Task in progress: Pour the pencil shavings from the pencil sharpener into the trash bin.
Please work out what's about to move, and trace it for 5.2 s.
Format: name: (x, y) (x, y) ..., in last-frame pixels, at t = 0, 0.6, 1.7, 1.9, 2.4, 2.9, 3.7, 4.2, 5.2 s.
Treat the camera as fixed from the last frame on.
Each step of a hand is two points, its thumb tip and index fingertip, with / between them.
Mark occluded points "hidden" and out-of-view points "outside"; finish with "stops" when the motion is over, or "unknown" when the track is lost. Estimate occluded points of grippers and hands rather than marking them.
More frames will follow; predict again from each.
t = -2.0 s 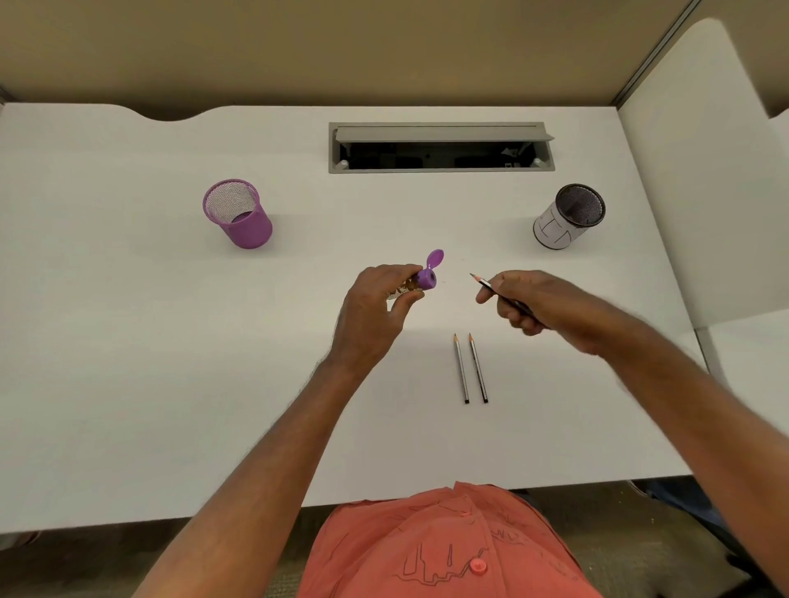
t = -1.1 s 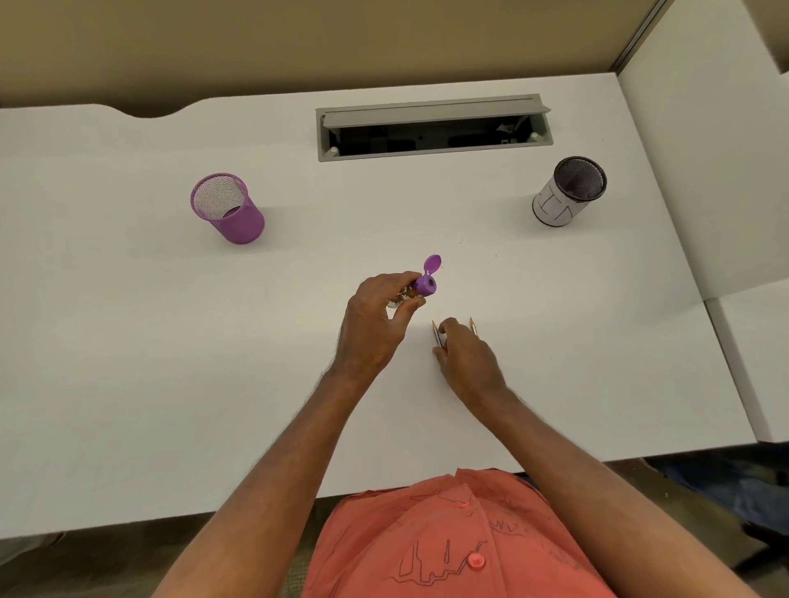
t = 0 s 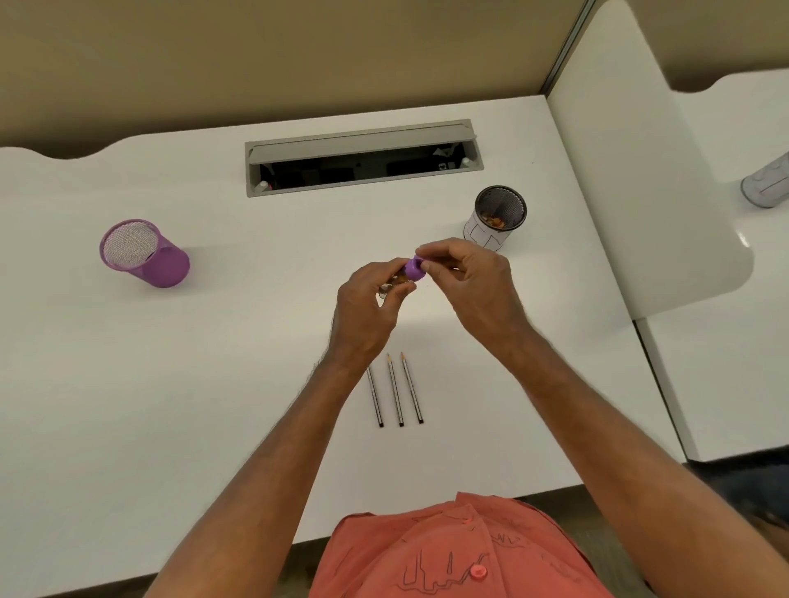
clear pencil sharpener tube: (393, 284) (443, 240) (487, 197) (485, 197) (484, 198) (484, 197) (461, 199) (464, 201) (526, 205)
purple pencil sharpener cap: (414, 269) (471, 223) (512, 185) (510, 186) (523, 189) (523, 190) (468, 259) (453, 281) (463, 268)
left hand: (410, 284)/(412, 262) (463, 240)/(462, 220) (494, 200)/(501, 190) (495, 200)/(498, 188) (488, 202)/(489, 189) (489, 202)/(489, 186) (471, 204)/(469, 186) (476, 204)/(474, 188) (502, 218)/(488, 180)
right hand: (428, 264)/(421, 249) (467, 236)/(464, 211) (508, 198)/(506, 175) (507, 200)/(505, 178) (517, 204)/(512, 186) (518, 200)/(517, 185) (462, 269)/(465, 254) (450, 281)/(456, 268) (522, 214)/(528, 195)

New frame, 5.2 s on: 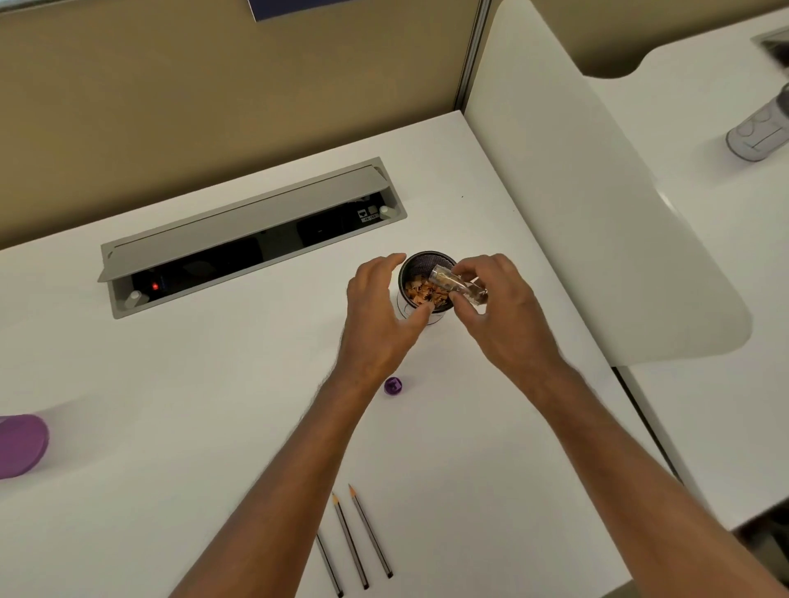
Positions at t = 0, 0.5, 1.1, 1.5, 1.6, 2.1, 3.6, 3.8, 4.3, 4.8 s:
clear pencil sharpener tube: (459, 285) (457, 284) (463, 283) (463, 281) (465, 282) (451, 276) (446, 277) (450, 273) (460, 302) (456, 332)
purple pencil sharpener cap: (393, 386) (393, 386) (393, 386) (393, 386) (393, 386) (393, 386) (393, 386) (393, 386) (393, 386) (379, 394)
left hand: (432, 305)/(405, 257) (449, 309)/(414, 260) (449, 308)/(412, 260) (449, 309)/(411, 259) (448, 309)/(410, 260) (448, 309)/(412, 260) (448, 307)/(415, 260) (449, 309)/(408, 257) (414, 378)/(388, 338) (396, 393)/(382, 370)
right hand: (456, 297)/(458, 272) (454, 294)/(451, 267) (451, 288)/(457, 270) (450, 280)/(459, 269) (451, 282)/(459, 269) (448, 276)/(450, 259) (444, 279)/(442, 259) (449, 279)/(450, 259) (465, 321)/(472, 301) (462, 350)/(467, 330)

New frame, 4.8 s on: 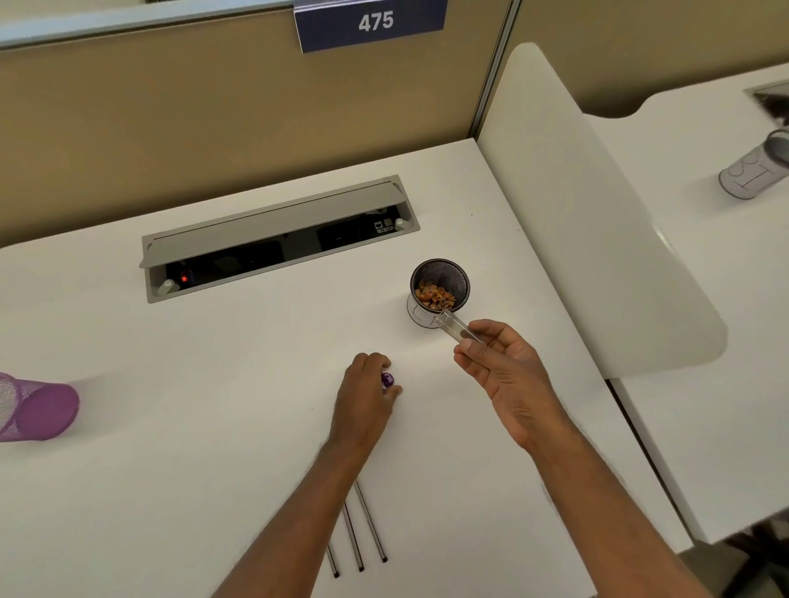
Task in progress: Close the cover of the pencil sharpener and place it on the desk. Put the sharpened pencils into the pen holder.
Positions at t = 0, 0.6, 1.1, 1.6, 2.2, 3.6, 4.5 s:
clear pencil sharpener tube: (460, 329) (433, 376) (433, 380) (433, 368) (409, 370) (341, 342) (343, 345)
purple pencil sharpener cap: (387, 380) (395, 382) (393, 392) (401, 369) (377, 367) (321, 336) (324, 335)
left hand: (401, 388)/(389, 366) (408, 386)/(410, 358) (406, 398)/(407, 365) (405, 373)/(400, 349) (377, 366)/(377, 347) (296, 375)/(280, 346) (286, 421)/(266, 388)
right hand: (464, 345)/(470, 327) (433, 384)/(433, 363) (436, 388)/(432, 367) (427, 388)/(434, 359) (408, 378)/(410, 360) (338, 349)/(346, 338) (360, 406)/(368, 377)

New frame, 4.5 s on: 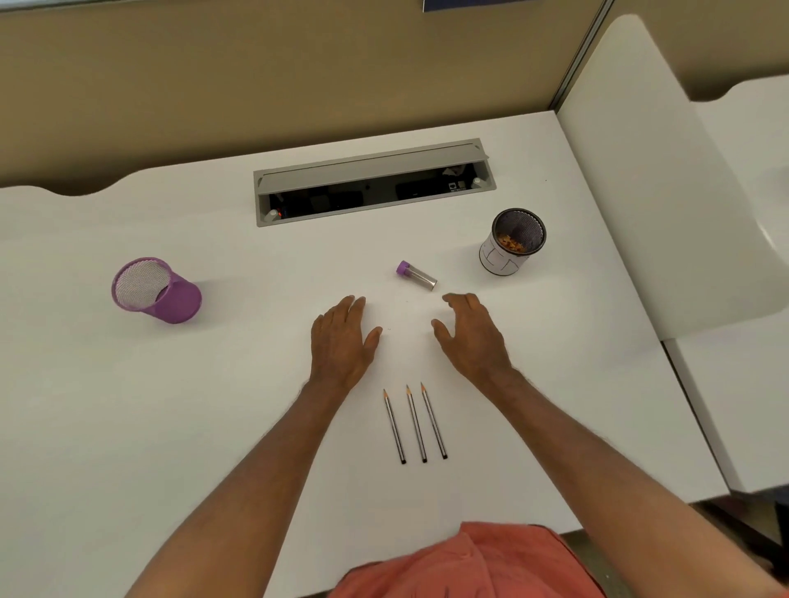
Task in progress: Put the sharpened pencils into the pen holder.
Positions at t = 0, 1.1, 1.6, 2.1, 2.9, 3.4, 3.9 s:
black and silver striped pencil: (393, 427) (379, 427) (354, 419) (277, 361) (104, 267) (136, 280) (140, 284)
black and silver striped pencil: (415, 424) (415, 424) (413, 409) (328, 330) (124, 255) (151, 274) (148, 281)
black and silver striped pencil: (434, 422) (437, 400) (418, 404) (332, 327) (130, 246) (154, 269) (151, 279)
left hand: (374, 331)/(357, 304) (376, 425)/(371, 435) (353, 415)/(352, 422) (274, 359)/(274, 355) (101, 264)/(99, 259) (129, 275)/(130, 275) (128, 281)/(131, 275)
right hand: (438, 326)/(445, 305) (436, 411)/(442, 414) (414, 416)/(419, 416) (329, 338)/(314, 332) (120, 247)/(117, 244) (129, 270)/(152, 261) (146, 273)/(153, 261)

